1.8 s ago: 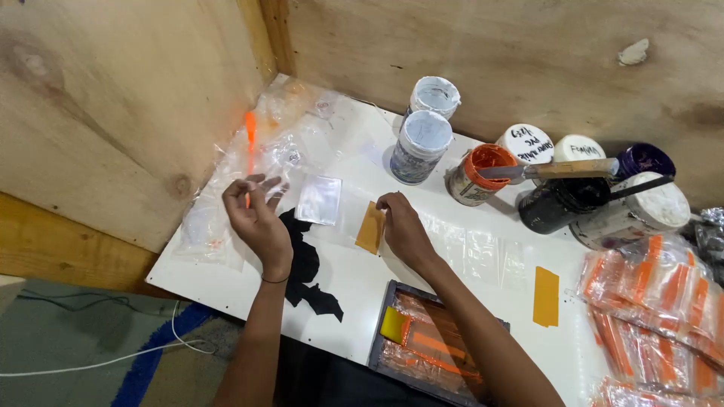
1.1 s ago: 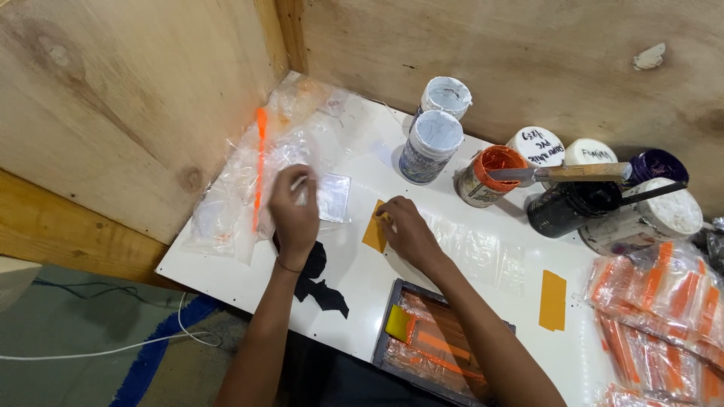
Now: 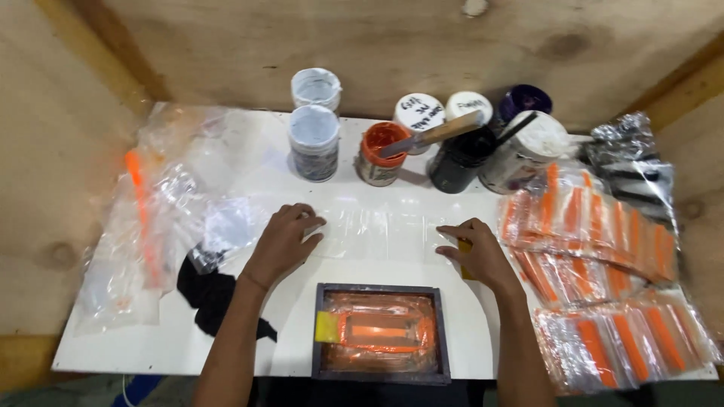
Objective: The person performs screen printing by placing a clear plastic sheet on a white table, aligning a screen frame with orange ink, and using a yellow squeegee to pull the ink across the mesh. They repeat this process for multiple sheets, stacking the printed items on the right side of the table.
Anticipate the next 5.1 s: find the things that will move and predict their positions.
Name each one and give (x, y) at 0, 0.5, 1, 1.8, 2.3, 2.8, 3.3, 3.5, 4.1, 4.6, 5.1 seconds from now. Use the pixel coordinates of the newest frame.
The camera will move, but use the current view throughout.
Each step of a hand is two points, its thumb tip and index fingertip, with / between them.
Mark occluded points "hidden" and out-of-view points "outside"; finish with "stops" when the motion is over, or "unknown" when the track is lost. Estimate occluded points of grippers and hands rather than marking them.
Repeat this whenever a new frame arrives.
clear plastic sheet: (382, 234) (388, 243) (390, 245) (389, 246) (389, 246) (387, 244) (386, 241) (384, 238) (381, 244) (388, 254) (397, 242)
left hand: (320, 236)/(324, 224) (320, 241)/(324, 227) (316, 243)/(321, 225) (322, 253)/(323, 228) (315, 234)/(318, 219) (322, 220)/(324, 217) (324, 217)/(327, 214) (342, 223)/(340, 213) (372, 248)/(373, 215) (374, 264)/(367, 247) (350, 253)/(342, 238)
right hand: (442, 252)/(441, 232) (458, 261)/(458, 235) (467, 263)/(466, 237) (414, 280)/(408, 265) (386, 298)/(382, 284) (456, 236)/(453, 225) (454, 229)/(456, 223) (423, 239)/(424, 227) (407, 252)/(392, 232) (416, 249)/(403, 241) (458, 228)/(456, 203)

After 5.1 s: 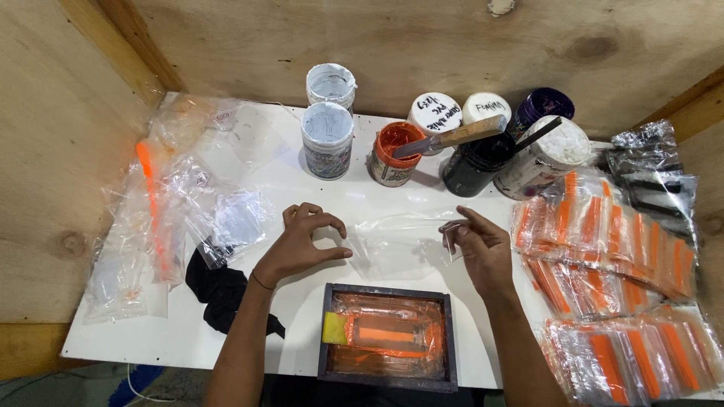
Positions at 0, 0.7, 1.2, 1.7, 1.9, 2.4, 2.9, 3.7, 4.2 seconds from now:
clear plastic sheet: (398, 245) (391, 232) (391, 236) (389, 241) (395, 243) (393, 248) (391, 252) (387, 257) (387, 257)
dark screen printing frame: (388, 336) (388, 336) (388, 336) (388, 336) (388, 336) (388, 336) (388, 336) (380, 336) (351, 259)
left hand: (350, 255)/(342, 240) (324, 220)/(324, 224) (325, 226)/(325, 215) (317, 227)/(318, 210) (330, 245)/(330, 223) (322, 256)/(327, 227) (317, 254)/(325, 228) (305, 215)/(311, 208) (296, 203)/(299, 198)
right hand: (459, 232)/(458, 206) (468, 232)/(468, 208) (465, 234)/(465, 217) (470, 232)/(482, 221) (466, 248)/(467, 228) (465, 266)/(465, 237) (463, 262)/(465, 233) (380, 297)/(370, 284) (379, 240)/(387, 235)

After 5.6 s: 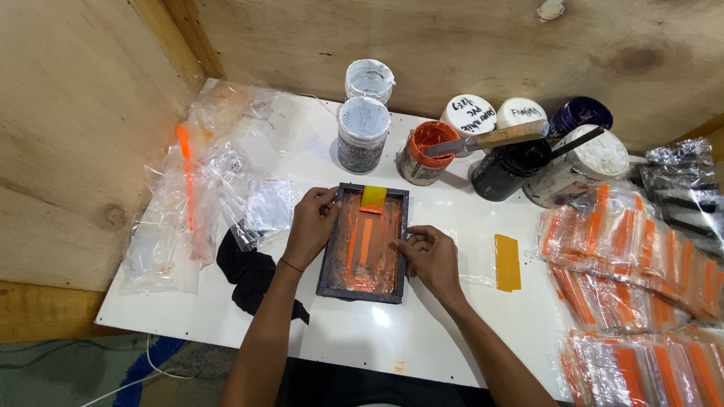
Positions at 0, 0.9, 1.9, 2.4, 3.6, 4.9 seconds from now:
yellow squeegee: (373, 199) (367, 199) (362, 221) (359, 244) (363, 223) (400, 180)
left hand: (337, 204)/(336, 188) (337, 203)/(336, 188) (338, 204)/(336, 188) (339, 203)/(337, 188) (340, 205)/(336, 189) (349, 213)/(333, 200)
right hand: (392, 242)/(406, 232) (373, 199)/(374, 187) (367, 228)/(365, 224) (369, 256)/(364, 246) (380, 226)/(369, 213) (433, 249)/(429, 232)

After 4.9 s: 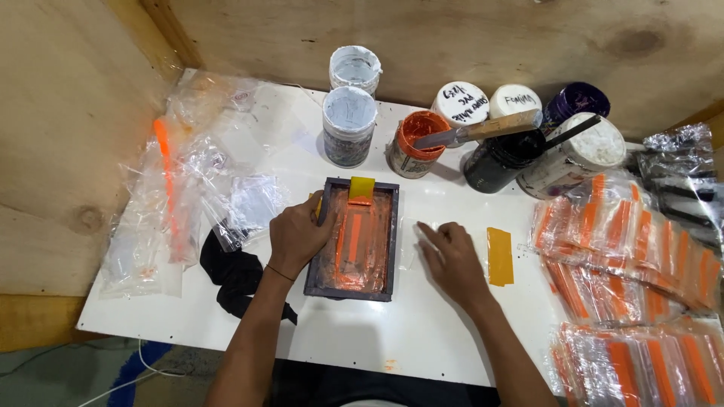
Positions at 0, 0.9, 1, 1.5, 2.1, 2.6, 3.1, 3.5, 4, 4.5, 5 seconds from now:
dark screen printing frame: (354, 239) (353, 238) (353, 238) (356, 237) (356, 236) (366, 242) (385, 244) (446, 242) (422, 242) (388, 238) (386, 240)
left hand: (335, 209)/(319, 195) (325, 211)/(318, 195) (325, 210)/(320, 193) (325, 208)/(321, 191) (323, 205)/(319, 190) (335, 210)/(331, 195) (348, 213)/(342, 200) (337, 224)/(338, 211) (335, 222)/(336, 211) (347, 227)/(352, 216) (347, 229)/(350, 218)
right hand: (423, 244)/(418, 226) (408, 253)/(405, 235) (408, 253)/(404, 233) (407, 253)/(404, 234) (407, 252)/(404, 236) (417, 242)/(419, 218) (417, 249)/(426, 218) (478, 248)/(483, 221) (456, 246)/(467, 221) (418, 240)/(428, 220) (418, 243)/(427, 223)

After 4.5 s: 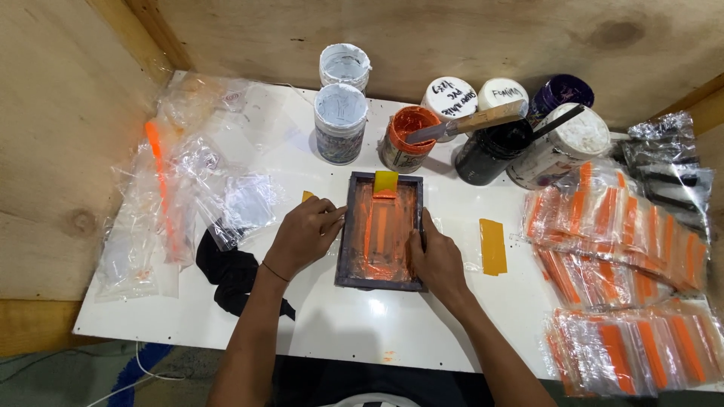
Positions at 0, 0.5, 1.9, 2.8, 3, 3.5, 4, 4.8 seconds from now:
yellow squeegee: (386, 183) (386, 183) (377, 187) (378, 198) (379, 200) (377, 205) (377, 224) (376, 262)
left hand: (342, 222)/(346, 211) (341, 224)/(344, 213) (351, 211)/(352, 193) (386, 282)/(400, 279) (389, 287)/(404, 282) stops
right hand: (412, 232)/(421, 212) (412, 235)/(420, 215) (390, 190)/(380, 174) (378, 204)/(382, 204) (386, 209)/(382, 205) (394, 214)/(379, 204) (394, 235)/(379, 222) (385, 278)/(377, 265)

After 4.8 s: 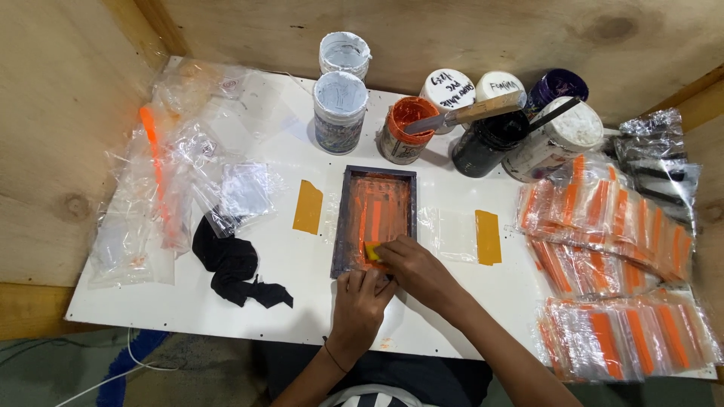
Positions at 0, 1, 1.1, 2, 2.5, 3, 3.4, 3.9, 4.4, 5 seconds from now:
dark screen printing frame: (376, 223) (374, 222) (375, 223) (376, 224) (378, 221) (378, 222) (379, 221) (411, 223) (440, 224) (445, 240)
yellow squeegee: (372, 251) (378, 180) (378, 180) (384, 175) stops
left hand: (385, 279)/(396, 274) (371, 271)/(382, 257) (359, 263)/(370, 248) (328, 230)/(335, 209) (326, 229)/(335, 209) (326, 230)/(334, 210) (327, 230)/(334, 209) (326, 232)/(335, 210) (325, 234)/(332, 211) (332, 233)/(339, 214)
right hand: (381, 268)/(374, 254) (391, 189)/(377, 173) (392, 180)/(381, 164) (408, 219)/(414, 203) (409, 219)/(417, 204) (411, 220)/(417, 204) (411, 219)/(417, 202) (445, 222)/(452, 204) (472, 225)/(480, 209) (475, 241)/(483, 223)

